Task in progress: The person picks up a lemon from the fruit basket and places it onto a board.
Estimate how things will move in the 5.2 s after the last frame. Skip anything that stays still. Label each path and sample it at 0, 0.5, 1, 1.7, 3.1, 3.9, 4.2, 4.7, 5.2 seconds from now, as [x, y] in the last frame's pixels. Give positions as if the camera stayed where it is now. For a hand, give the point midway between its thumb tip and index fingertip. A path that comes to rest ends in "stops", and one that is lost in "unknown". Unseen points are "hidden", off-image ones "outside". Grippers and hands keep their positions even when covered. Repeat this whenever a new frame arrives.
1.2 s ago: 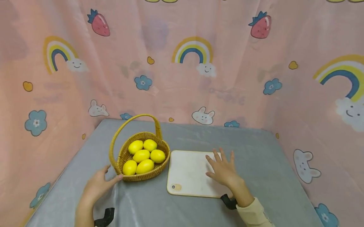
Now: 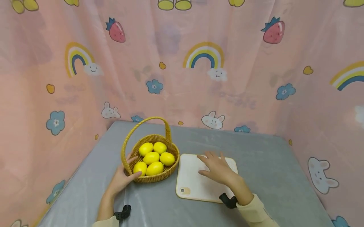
yellow lemon: [167, 159] [167, 159] [167, 159] [169, 160] [199, 153] [229, 164] stops
right hand: [203, 163] [171, 154] [165, 156] [170, 164] [198, 153] [227, 160] [227, 160] [226, 157] [208, 149]

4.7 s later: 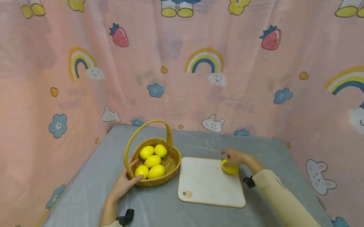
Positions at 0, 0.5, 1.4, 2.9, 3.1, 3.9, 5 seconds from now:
yellow lemon: [152, 161] [152, 161] [152, 161] [154, 165] [155, 163] [188, 150] [214, 170]
right hand: [226, 159] [210, 151] [161, 154] [157, 167] [159, 165] [189, 154] [218, 175]

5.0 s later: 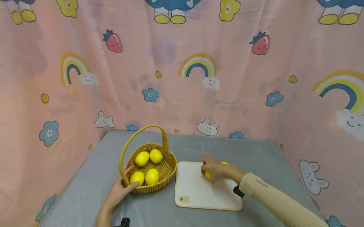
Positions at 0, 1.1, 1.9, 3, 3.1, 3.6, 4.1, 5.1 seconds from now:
right hand: [212, 179] [209, 179] [200, 170] [158, 172] [156, 173] [154, 177] [156, 181] [162, 176]

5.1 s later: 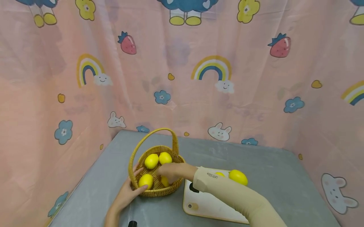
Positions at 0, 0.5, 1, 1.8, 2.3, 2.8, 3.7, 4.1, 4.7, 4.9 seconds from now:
yellow lemon: [166, 180] [175, 173] [196, 173] [201, 181] stops
right hand: [170, 181] [180, 176] [201, 177] [207, 183] [206, 185] [206, 185] [202, 183] [196, 172] [171, 162] [169, 162]

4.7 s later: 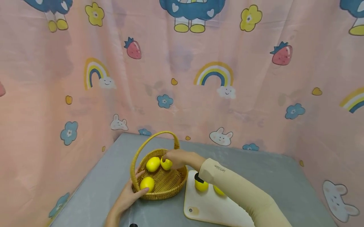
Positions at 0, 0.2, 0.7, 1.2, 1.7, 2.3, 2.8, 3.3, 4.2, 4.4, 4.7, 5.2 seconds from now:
yellow lemon: [166, 164] [166, 165] [167, 166] [172, 176] [175, 174] [177, 177] [182, 173] [201, 175] [243, 195] [246, 201] [246, 209] [247, 210]
right hand: [173, 165] [171, 164] [172, 165] [172, 172] [174, 172] [176, 178] [180, 174] [199, 173] [237, 190] [241, 196] [241, 202] [240, 203]

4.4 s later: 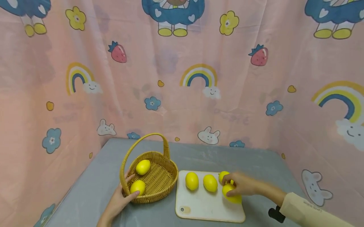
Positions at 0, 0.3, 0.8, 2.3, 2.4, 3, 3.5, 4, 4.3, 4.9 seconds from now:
yellow lemon: [231, 194] [233, 201] [233, 202] [235, 201] [234, 202] [234, 202] [234, 202] hidden hidden hidden
yellow lemon: [143, 167] [143, 167] [143, 167] [143, 167] [143, 167] [143, 167] [143, 167] [141, 169] [141, 168] [150, 176]
right hand: [228, 190] [229, 196] [229, 197] [232, 193] [231, 190] [188, 172] [156, 168] [149, 170] stops

